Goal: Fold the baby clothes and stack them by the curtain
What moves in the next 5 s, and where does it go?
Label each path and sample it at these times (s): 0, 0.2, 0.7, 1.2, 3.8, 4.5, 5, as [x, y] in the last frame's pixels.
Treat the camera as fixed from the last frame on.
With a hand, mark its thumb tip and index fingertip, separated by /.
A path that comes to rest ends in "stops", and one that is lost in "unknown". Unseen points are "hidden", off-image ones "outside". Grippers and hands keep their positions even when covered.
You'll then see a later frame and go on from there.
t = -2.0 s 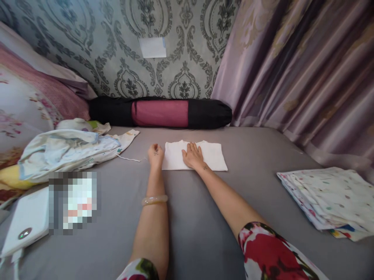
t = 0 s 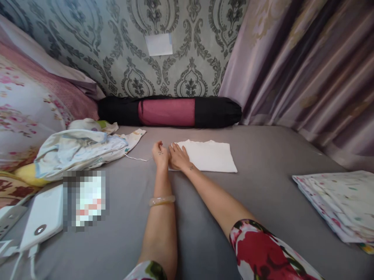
folded white baby garment: [203, 156] [203, 156] [203, 156] [203, 156] [216, 155] [219, 201] [218, 198]
left hand: [160, 146]/[163, 141] [168, 145]/[172, 140] [183, 149]/[186, 142] [194, 152]/[191, 147] [186, 145]/[188, 142] [177, 215]/[188, 209] [213, 186]/[210, 174]
right hand: [169, 152]/[170, 146] [181, 148]/[181, 142] [195, 146]/[195, 140] [205, 148]/[206, 143] [253, 151]/[249, 146] [269, 218]/[250, 212] [215, 189]/[210, 174]

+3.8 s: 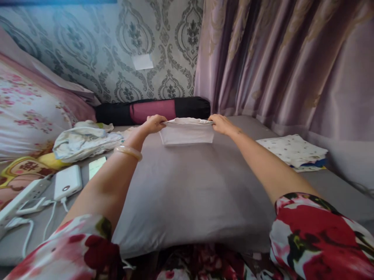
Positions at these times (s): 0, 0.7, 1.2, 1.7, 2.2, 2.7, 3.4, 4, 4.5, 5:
folded white baby garment: [187, 131] [190, 159] stops
left hand: [165, 126]/[168, 125] [163, 171]/[171, 169] [188, 154]/[188, 148] [185, 153]/[182, 149] [175, 152]/[171, 150] [178, 153]/[174, 151] [181, 155]/[179, 151] [168, 152]/[170, 147] [159, 149]/[161, 147] [157, 150]/[160, 148]
right hand: [211, 126]/[210, 124] [224, 166]/[213, 166] [190, 155]/[187, 148] [194, 152]/[195, 147] [203, 149]/[208, 145] [203, 151]/[205, 146] [193, 153]/[195, 147] [182, 155]/[184, 148] [173, 156]/[175, 150] [170, 156]/[172, 150]

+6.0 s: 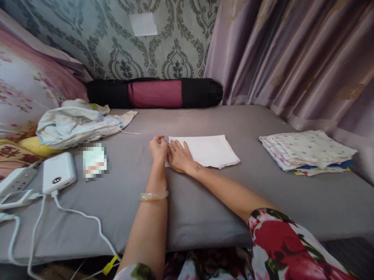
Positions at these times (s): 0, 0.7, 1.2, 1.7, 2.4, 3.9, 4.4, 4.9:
folded white baby garment: [201, 152] [201, 152] [201, 152] [201, 152] [201, 152] [215, 148] [304, 136] [339, 135]
left hand: [161, 140]/[164, 137] [176, 141]/[178, 138] [188, 146]/[190, 141] [196, 148]/[194, 141] [197, 150]/[196, 143] [194, 131]/[189, 135] [270, 124]/[265, 127] [300, 130]/[289, 134]
right hand: [168, 153]/[168, 144] [184, 151]/[184, 142] [199, 148]/[198, 139] [206, 144]/[205, 136] [210, 144]/[209, 137] [240, 140]/[241, 141] [332, 125]/[337, 120] unknown

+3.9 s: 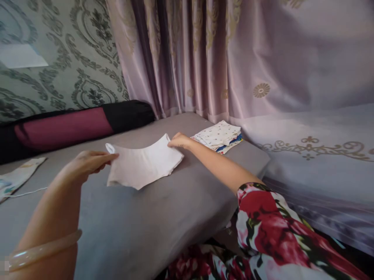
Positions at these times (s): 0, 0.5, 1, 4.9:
folded white baby garment: [146, 164] [204, 129] [220, 122] [201, 131]
left hand: [118, 156]/[112, 163] [180, 128]/[177, 131] [203, 126]/[199, 130] unknown
right hand: [170, 147]/[171, 147] [217, 117]/[220, 113] unknown

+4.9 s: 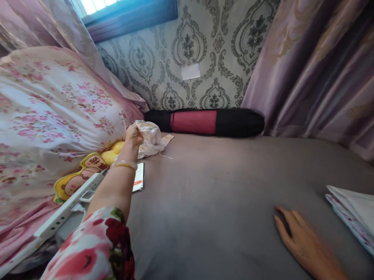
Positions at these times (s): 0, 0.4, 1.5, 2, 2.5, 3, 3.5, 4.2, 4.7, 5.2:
blue-trimmed baby shirt with ties: hidden [175, 148] hidden [212, 182] [228, 192] [222, 187] [220, 183] [220, 181] [217, 172] [215, 161]
right hand: [276, 220]/[275, 211] [266, 206]/[262, 205] [222, 231]/[222, 232] [224, 174]/[223, 171] [240, 180]/[239, 178] [230, 165]/[227, 166] [235, 161]/[233, 162] [238, 161]/[235, 161] [242, 149]/[236, 148] [250, 127]/[247, 134]

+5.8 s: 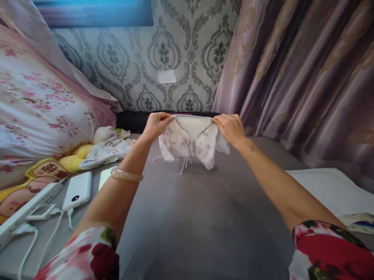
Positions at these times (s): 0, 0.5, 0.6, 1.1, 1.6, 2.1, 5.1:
blue-trimmed baby shirt with ties: [191, 142] [189, 143] [188, 147] [192, 183] [192, 187] [192, 172] [191, 170]
left hand: [175, 120]/[174, 121] [166, 123]/[167, 123] [162, 121]/[163, 123] [176, 154]/[176, 156] [181, 157]/[180, 158] [183, 147]/[181, 149] [151, 150]/[149, 154]
right hand: [212, 120]/[212, 125] [214, 121]/[210, 123] [215, 121]/[212, 124] [206, 152]/[206, 154] [201, 157]/[201, 158] [201, 149]/[201, 150] [232, 152]/[234, 155]

